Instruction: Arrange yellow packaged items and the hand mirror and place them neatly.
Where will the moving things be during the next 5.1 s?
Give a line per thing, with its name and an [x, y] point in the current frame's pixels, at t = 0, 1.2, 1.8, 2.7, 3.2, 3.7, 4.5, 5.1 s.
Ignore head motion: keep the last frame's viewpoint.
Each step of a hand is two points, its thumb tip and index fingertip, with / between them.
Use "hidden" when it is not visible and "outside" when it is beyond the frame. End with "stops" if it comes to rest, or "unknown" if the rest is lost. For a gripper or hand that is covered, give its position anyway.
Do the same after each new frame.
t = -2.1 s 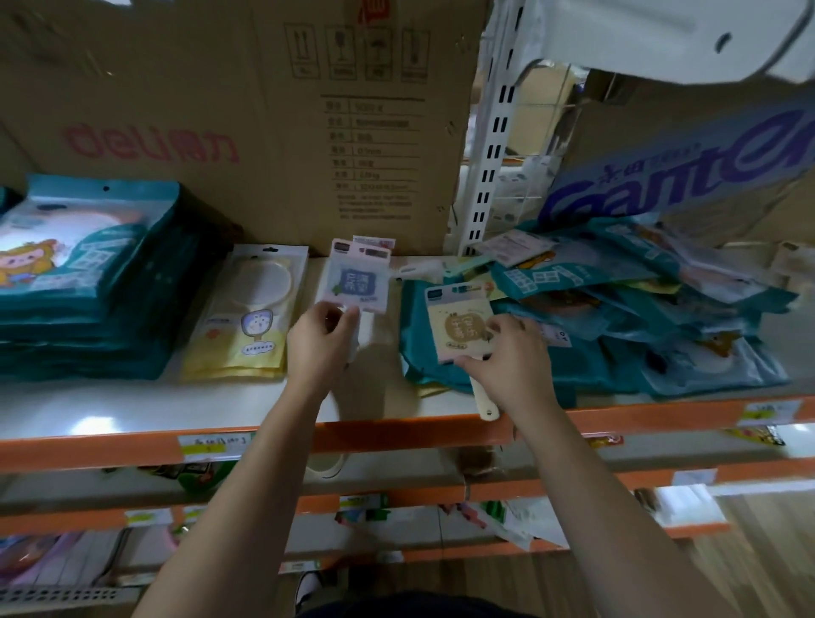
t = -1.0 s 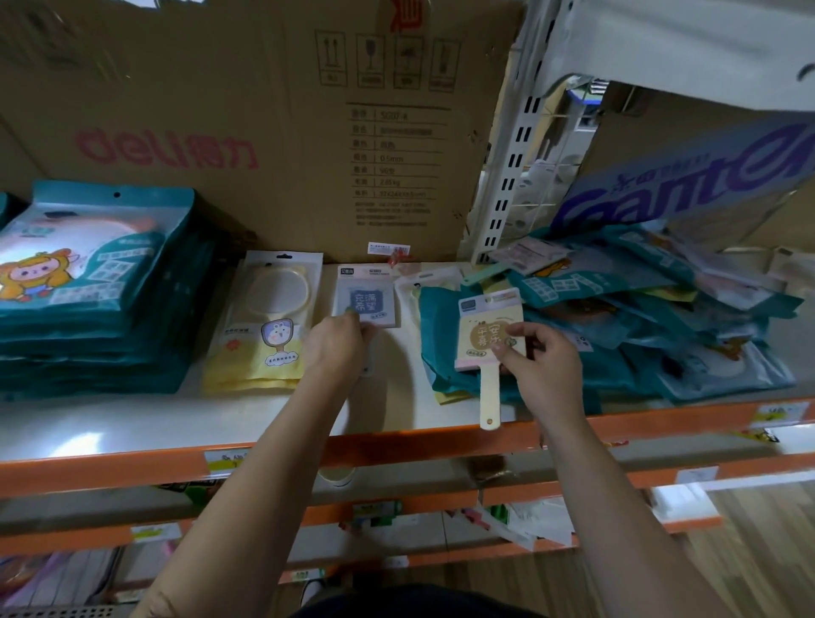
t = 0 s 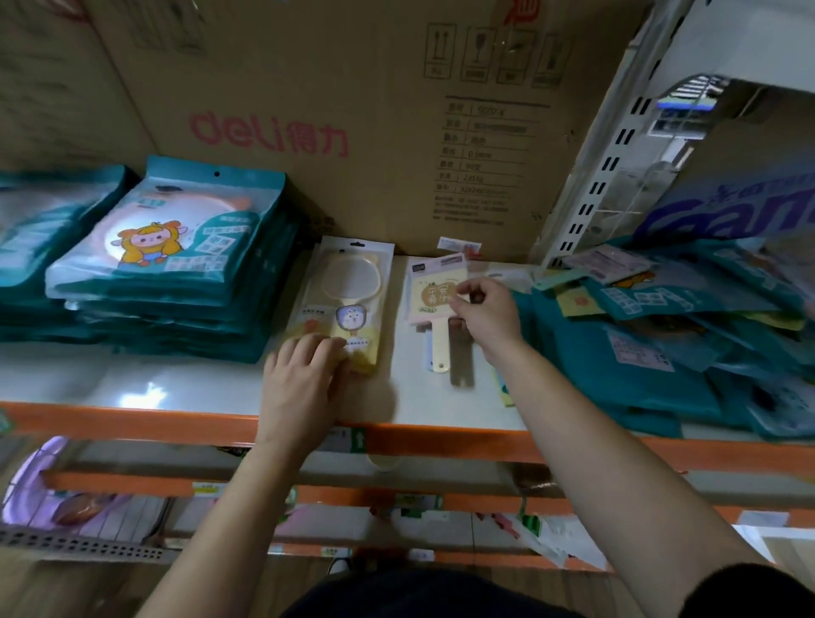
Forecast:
teal packet with orange mirror: [541, 338] [541, 338] [541, 338] [574, 361] [589, 358] [580, 309] [684, 327] [666, 327]
left hand: [344, 364]/[333, 351] [349, 362]/[347, 351] [494, 344]/[492, 330] [542, 352]/[535, 356] [520, 312]/[513, 289] [542, 259]/[527, 258] [658, 353]/[673, 334] [684, 362]/[659, 375]
right hand: [450, 297]/[455, 291] [459, 288]/[462, 294] [617, 329]/[613, 328] [679, 353]/[671, 351] [670, 349]/[663, 346] [666, 329]/[657, 325] [739, 294]/[651, 305] [682, 315]/[662, 317]

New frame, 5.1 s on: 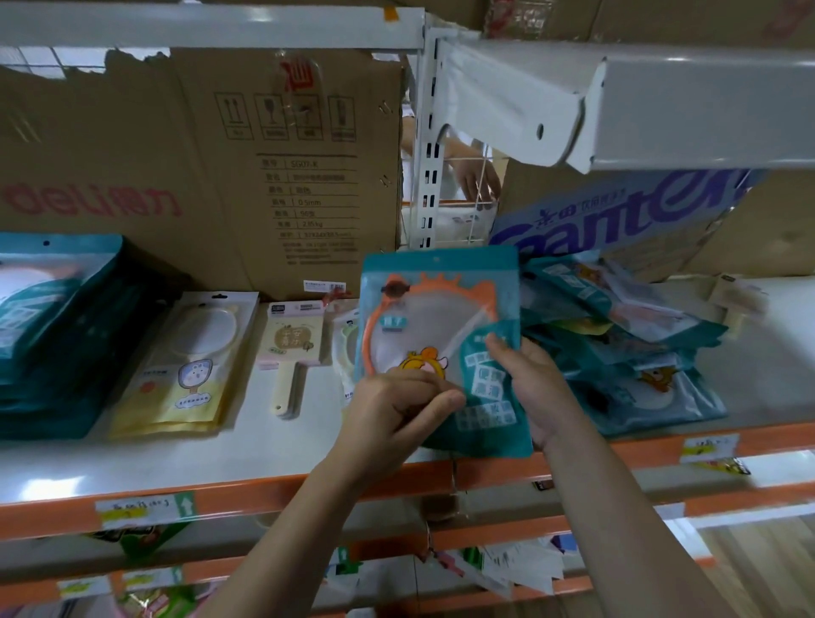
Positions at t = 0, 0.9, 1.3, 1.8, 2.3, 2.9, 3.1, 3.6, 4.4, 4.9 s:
teal packet with orange mirror: [443, 350] [499, 379] [489, 381] [425, 369] [379, 373] [376, 385] [379, 389] [378, 383] [315, 310] [176, 268]
yellow packet with round mirror: [346, 347] [375, 360] [377, 367] [249, 374] [174, 358] [195, 357] [200, 357] [198, 357] [201, 368] [201, 368]
left hand: [455, 382]/[457, 395] [370, 381]/[361, 352] [365, 351]/[359, 334] [229, 359]/[224, 345] [162, 336]/[164, 320] [180, 345]/[179, 323] [182, 343]/[173, 317] [173, 350]/[168, 348] outside/[22, 428] outside
right hand: [485, 334]/[472, 338] [557, 355]/[536, 367] [548, 356]/[529, 368] [467, 342]/[450, 352] [369, 353]/[356, 361] [352, 362]/[341, 372] [356, 363]/[347, 373] [361, 358]/[350, 368] [224, 301]/[223, 315] outside

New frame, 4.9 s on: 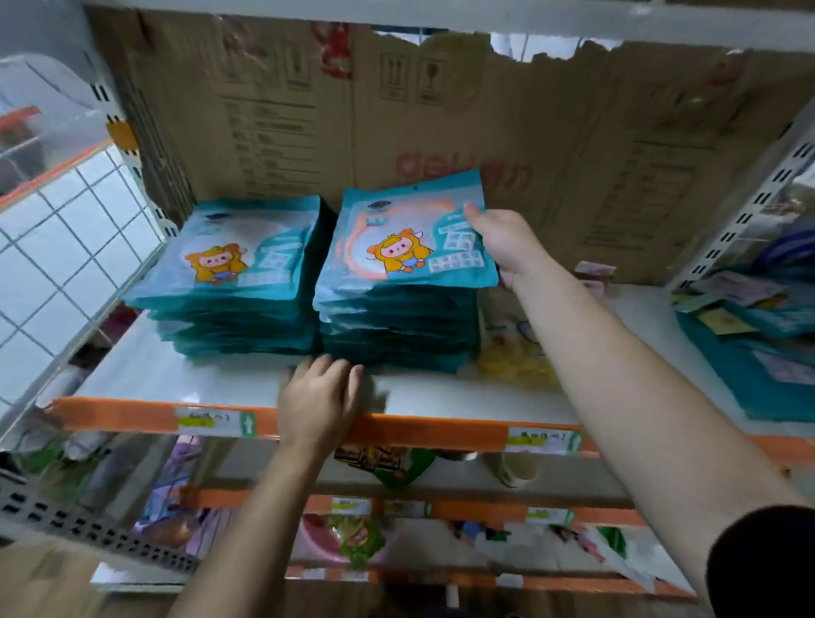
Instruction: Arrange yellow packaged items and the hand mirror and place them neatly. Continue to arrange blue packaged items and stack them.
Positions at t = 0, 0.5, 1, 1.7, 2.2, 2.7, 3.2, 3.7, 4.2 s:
teal packet with orange mirror: [407, 238] [398, 241] [394, 241] [383, 237] stops
left hand: [354, 366]/[346, 383] [353, 369]/[346, 381] [352, 367]/[346, 380] [544, 377]/[525, 386] [790, 402]/[768, 390] outside outside outside outside
right hand: [460, 208]/[454, 228] [429, 243]/[460, 218] [427, 234]/[461, 213] [602, 319]/[597, 321] outside outside outside outside outside

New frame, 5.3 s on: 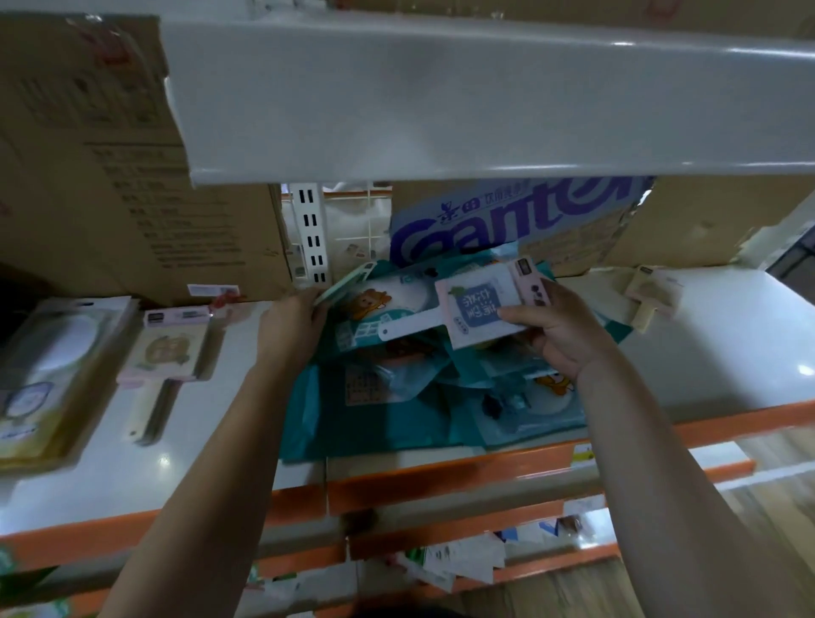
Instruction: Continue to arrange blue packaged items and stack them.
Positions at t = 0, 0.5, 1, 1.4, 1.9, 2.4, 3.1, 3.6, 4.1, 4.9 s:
blue square hand mirror: [476, 306] [368, 320] [289, 358] [281, 366] [276, 364] [243, 352] [168, 335] [173, 347] [162, 346] [162, 346]
green square hand mirror: [341, 285] [216, 334] [148, 344] [145, 348] [137, 354] [129, 354] [42, 397] [42, 397] [42, 397] hidden
left hand: [326, 299]/[325, 295] [202, 338]/[184, 333] [137, 347]/[123, 347] [144, 352]/[127, 358] [127, 354]/[133, 346] [144, 352]/[144, 367] [67, 445]/[85, 432] [70, 449]/[85, 440] [67, 445]/[87, 434] [323, 353]/[329, 340]
right hand: [494, 313]/[492, 280] [391, 303]/[385, 288] [311, 342]/[308, 324] [304, 351]/[306, 333] [300, 349]/[301, 333] [268, 334]/[272, 313] [189, 320]/[190, 313] [184, 344]/[204, 321] [196, 320]/[206, 311] [511, 276]/[505, 301]

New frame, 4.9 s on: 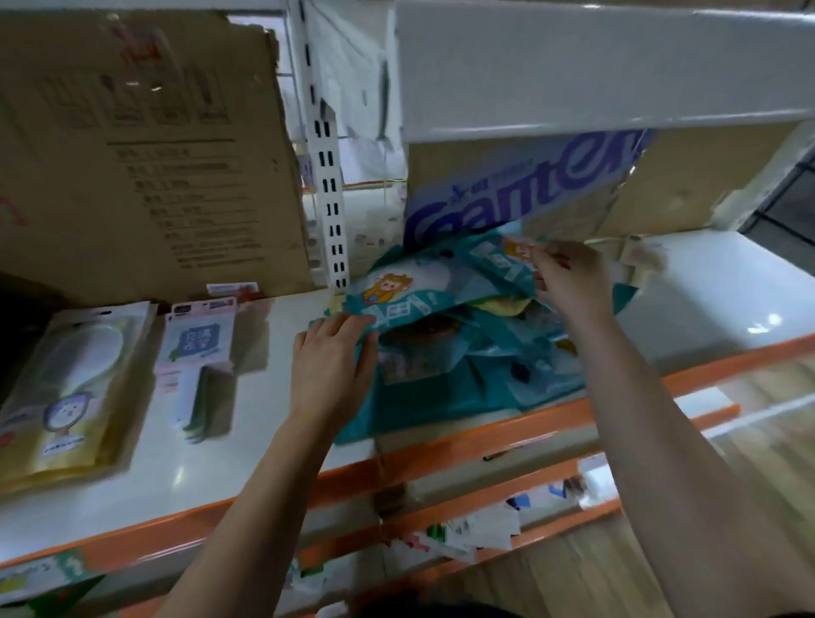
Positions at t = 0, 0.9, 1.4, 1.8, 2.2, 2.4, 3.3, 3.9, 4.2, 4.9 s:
teal packet with orange mirror: [528, 264] [540, 273] [557, 291] [587, 313] [602, 338] [615, 353] [351, 320] [389, 320] [400, 330] [279, 375]
teal packet with pale pink mirror: [418, 285] [418, 285] [418, 285] [418, 285] [418, 285] [418, 285] [447, 276] [509, 286] [517, 286] [429, 309]
left hand: [371, 332]/[370, 322] [452, 329]/[439, 324] [488, 319]/[477, 312] [507, 309]/[493, 298] [554, 291]/[539, 260] [568, 304]/[554, 312] [297, 310]/[301, 315] [342, 301]/[343, 303] [351, 315]/[350, 316] [208, 413]/[211, 411]
right hand: [538, 246]/[532, 270] [570, 284]/[597, 286] [614, 296]/[625, 275] [656, 304]/[645, 267] [660, 298]/[628, 250] [667, 300]/[622, 253] [486, 281]/[485, 281] [565, 259]/[556, 267] [523, 293]/[545, 274] [485, 294]/[478, 299]

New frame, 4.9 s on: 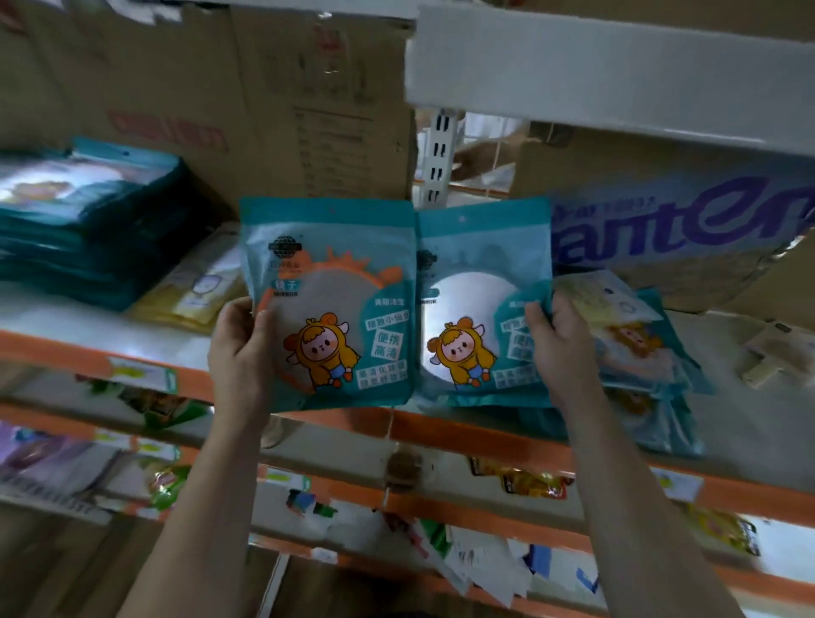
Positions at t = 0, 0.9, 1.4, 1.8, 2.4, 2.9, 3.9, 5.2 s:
teal packet with orange mirror: [331, 303] outside outside outside outside hidden hidden hidden
teal packet with pale pink mirror: [479, 303] [154, 213] [102, 163] [65, 153] outside outside outside hidden
left hand: [270, 304]/[272, 302] outside outside outside outside outside outside [166, 367]/[201, 369]
right hand: [531, 302]/[523, 305] [176, 219]/[160, 216] [117, 148]/[107, 151] [79, 144]/[63, 148] outside outside outside [234, 420]/[243, 417]

